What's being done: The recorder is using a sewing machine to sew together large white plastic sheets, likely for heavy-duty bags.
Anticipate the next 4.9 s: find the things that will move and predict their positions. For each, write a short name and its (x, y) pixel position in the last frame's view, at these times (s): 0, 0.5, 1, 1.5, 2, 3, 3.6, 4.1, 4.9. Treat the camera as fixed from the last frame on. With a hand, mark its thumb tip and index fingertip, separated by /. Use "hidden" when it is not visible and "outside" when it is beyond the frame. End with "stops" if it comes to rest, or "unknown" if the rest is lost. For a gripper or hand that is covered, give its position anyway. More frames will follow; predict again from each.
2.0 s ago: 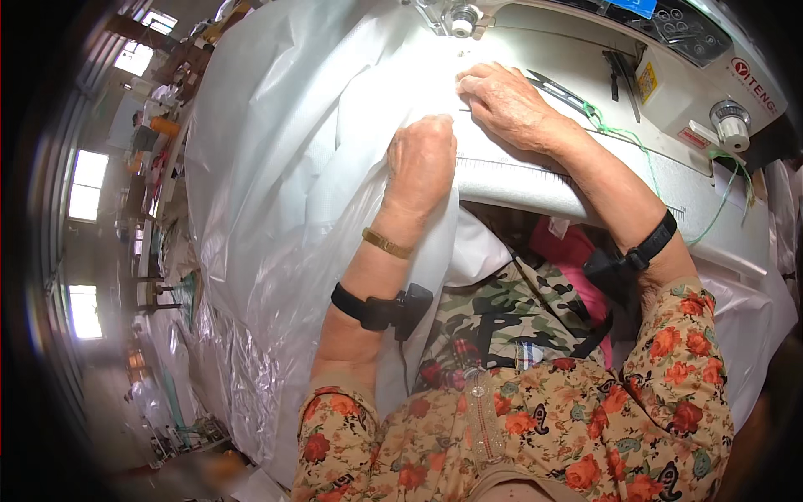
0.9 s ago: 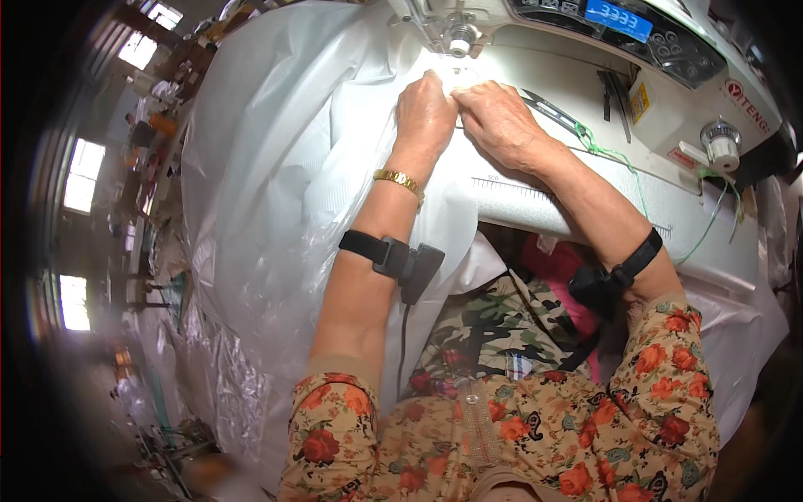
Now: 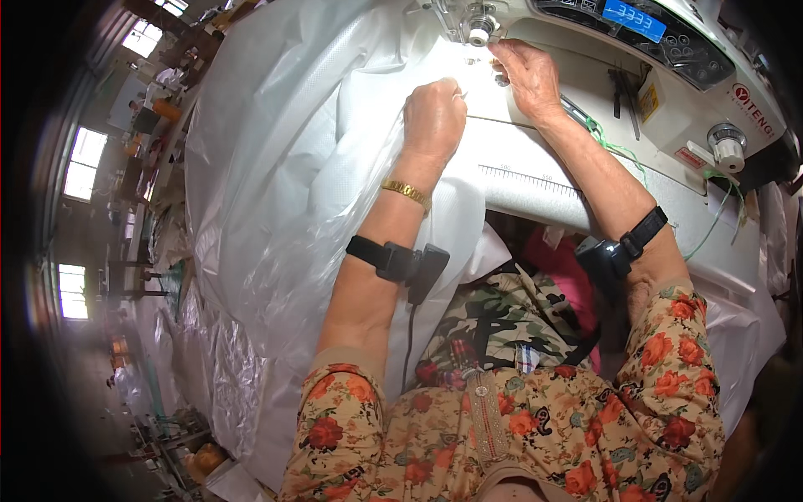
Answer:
large white woven plastic sheet: (320, 138) (315, 129) (311, 139) (336, 178) (338, 186) (371, 250) (437, 263) (412, 212) (358, 172)
clear plastic film: (289, 251) (287, 244) (282, 252) (332, 251) (223, 174) (311, 263) (311, 263) (318, 232) (337, 253)
left hand: (453, 100)/(454, 96) (451, 98)/(449, 96) (464, 101)/(451, 79) (433, 312)/(436, 283) (250, 234)/(263, 193) (454, 314)/(478, 311) (392, 298)/(397, 284) (395, 230)/(391, 207) (424, 216)/(415, 195)
right hand: (490, 47)/(489, 52) (485, 48)/(485, 56) (473, 55)/(483, 59) (487, 206)/(495, 193) (400, 261)/(396, 237) (494, 283)/(488, 285) (641, 191)/(661, 170) (498, 195)/(486, 166) (492, 180)/(493, 160)

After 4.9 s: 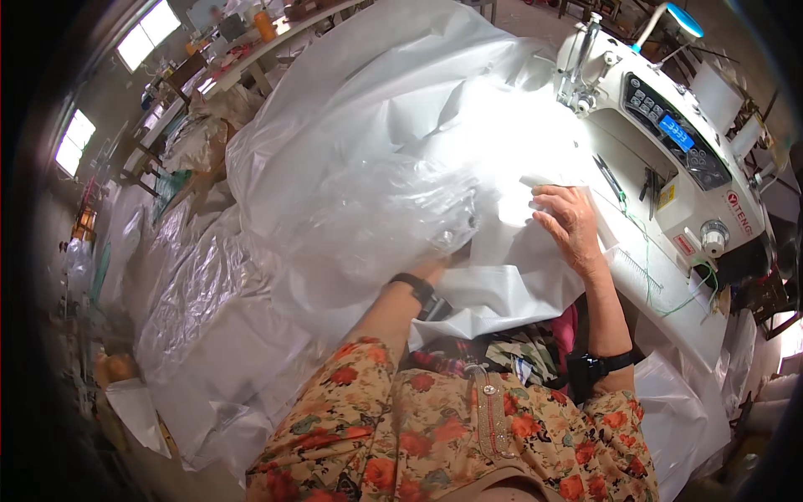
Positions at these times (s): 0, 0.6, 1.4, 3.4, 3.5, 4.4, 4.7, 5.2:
large white woven plastic sheet: (427, 163) (395, 105) (444, 210) (430, 263) (429, 263) (449, 226) (456, 142) (456, 142)
clear plastic film: (376, 220) (220, 157) (322, 222) (322, 222) (322, 222) (322, 222) (362, 208) (366, 177)
left hand: (458, 227)/(456, 207) (260, 139)/(253, 130) (403, 277)/(402, 265) (197, 289)/(192, 290) (188, 293)/(181, 296) (460, 291)/(468, 278) (411, 218)/(413, 192) (297, 119)/(295, 107)
right hand: (534, 215)/(538, 202) (477, 232)/(486, 197) (467, 315)/(471, 307) (576, 299)/(571, 296) (599, 295)/(593, 291) (501, 315)/(495, 300) (530, 176)/(530, 163) (499, 165)/(487, 164)

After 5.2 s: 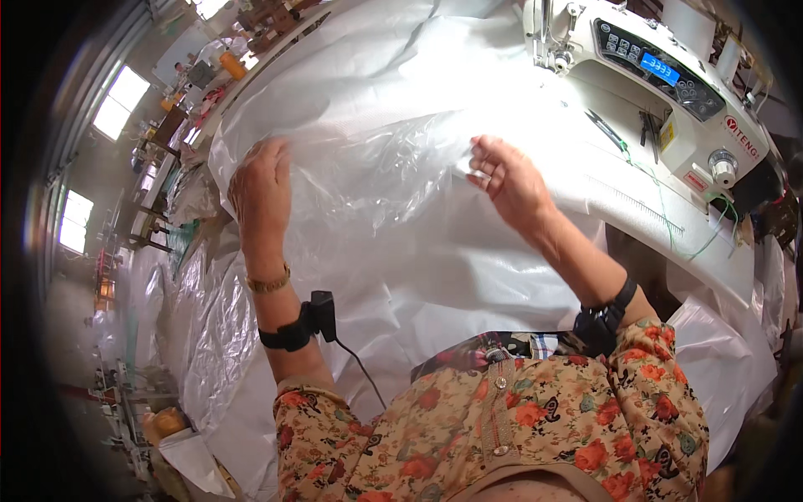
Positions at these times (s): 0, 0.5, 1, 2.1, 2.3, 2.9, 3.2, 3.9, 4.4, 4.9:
large white woven plastic sheet: (427, 125) (427, 125) (427, 125) (427, 125) (427, 125) (427, 125) (427, 125) (480, 154) (488, 143) (450, 157)
clear plastic film: (364, 182) (385, 200) (284, 217) (365, 254) (373, 251) (362, 261) (362, 251) (353, 238) (356, 227) (364, 239)
left hand: (284, 146)/(281, 135) (386, 229)/(382, 220) (117, 242)/(104, 223) (321, 302)/(324, 298) (371, 291)/(375, 291) (490, 258)/(485, 244) (474, 249)/(479, 255) (486, 225)/(485, 233) (494, 225)/(493, 232) (519, 257)/(517, 262)
right hand: (484, 143)/(473, 145) (511, 138)/(506, 137) (483, 119)/(454, 118) (461, 288)/(459, 288) (486, 264)/(484, 266) (474, 325)/(460, 302) (561, 230)/(557, 222) (535, 268)/(528, 269) (564, 222)/(562, 238) (524, 284)/(525, 296)

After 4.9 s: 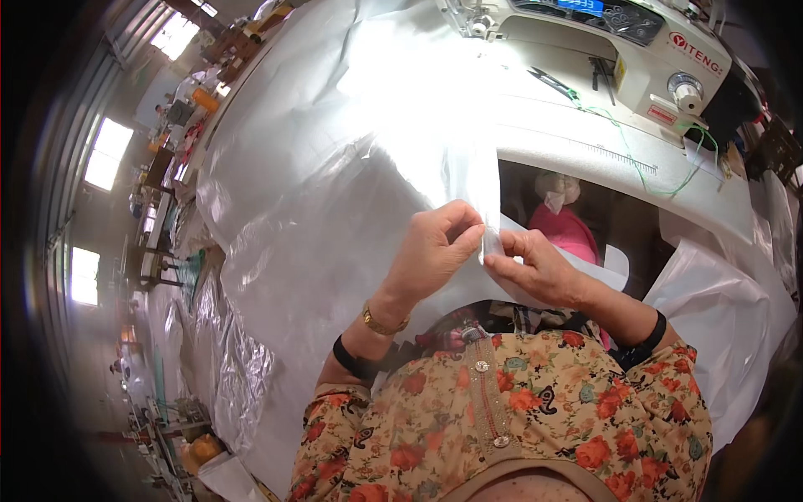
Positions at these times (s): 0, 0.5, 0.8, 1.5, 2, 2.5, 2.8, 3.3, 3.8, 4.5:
large white woven plastic sheet: (364, 138) (356, 150) (352, 167) (338, 132) (326, 190) (336, 191) (340, 162) (357, 107) (337, 94) (340, 110)
clear plastic film: (326, 238) (324, 244) (309, 246) (280, 251) (324, 262) (329, 253) (316, 247) (323, 214) (306, 203) (323, 203)
left hand: (479, 229)/(479, 234) (470, 240)/(462, 248) (420, 228)/(420, 234) (427, 253)/(425, 256) (442, 261)/(441, 248) (429, 274)/(436, 242) (437, 276)/(443, 242) (439, 257)/(451, 244) (434, 180)/(440, 176) (446, 108)/(445, 91)
right hand: (490, 256)/(496, 269) (464, 306)/(469, 297) (524, 219)/(510, 185) (411, 269)/(411, 268) (480, 104)/(465, 102) (473, 95)/(466, 94) (472, 97)/(463, 94) (470, 111)/(473, 95) (456, 127)/(463, 89) (469, 101)/(465, 86)

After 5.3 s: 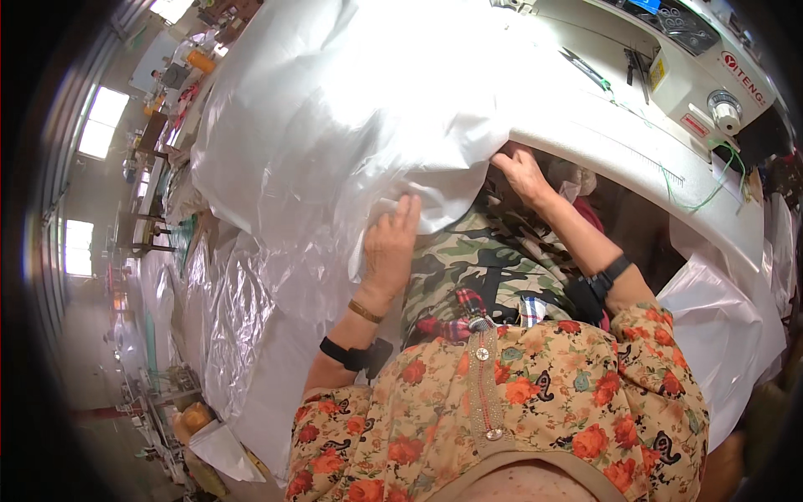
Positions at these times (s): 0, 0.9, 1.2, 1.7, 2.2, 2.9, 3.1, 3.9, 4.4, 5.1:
large white woven plastic sheet: (358, 113) (358, 154) (367, 155) (367, 155) (367, 155) (367, 155) (393, 175) (402, 210) (399, 205) (386, 202)
clear plastic film: (333, 207) (325, 222) (312, 205) (351, 211) (382, 221) (366, 224) (362, 226) (375, 238) (373, 233) (363, 240)
left hand: (401, 233)/(413, 202) (400, 261)/(403, 244) (367, 201)/(359, 192) (385, 205)/(375, 224) (369, 211)/(355, 215) (452, 260)/(451, 265) (442, 260)/(442, 261) (470, 289)/(480, 279) (473, 278)/(467, 249) (461, 324)/(453, 294)
right hand: (490, 161)/(493, 155) (490, 254)/(488, 260) (529, 201)/(539, 184) (440, 183)/(422, 187) (453, 310)/(453, 322) (521, 210)/(523, 202) (506, 223)/(505, 213) (484, 289)/(465, 272) (482, 271)/(486, 284) (458, 277)/(456, 294)

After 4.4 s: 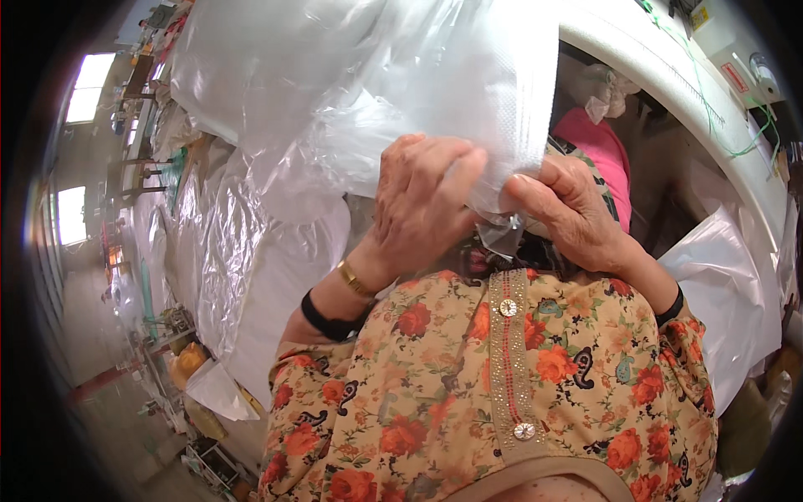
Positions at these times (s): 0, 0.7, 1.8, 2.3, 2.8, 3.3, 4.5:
large white woven plastic sheet: (389, 75) (371, 81) (375, 91) (362, 67) (333, 10) outside outside
clear plastic film: (351, 125) (342, 141) (355, 146) (348, 143) (334, 123) (349, 114) (323, 65)
left hand: (490, 196)/(487, 153) (468, 257)/(458, 217) (482, 182)/(476, 156) (511, 216)/(518, 200) (485, 215)/(500, 189) (493, 204)/(490, 207) (479, 50)/(487, 56)
right hand: (508, 185)/(508, 207) (470, 193)/(464, 217) (501, 217)/(511, 215) (496, 154)/(479, 168) (490, 153)/(470, 175) outside (521, 4)/outside

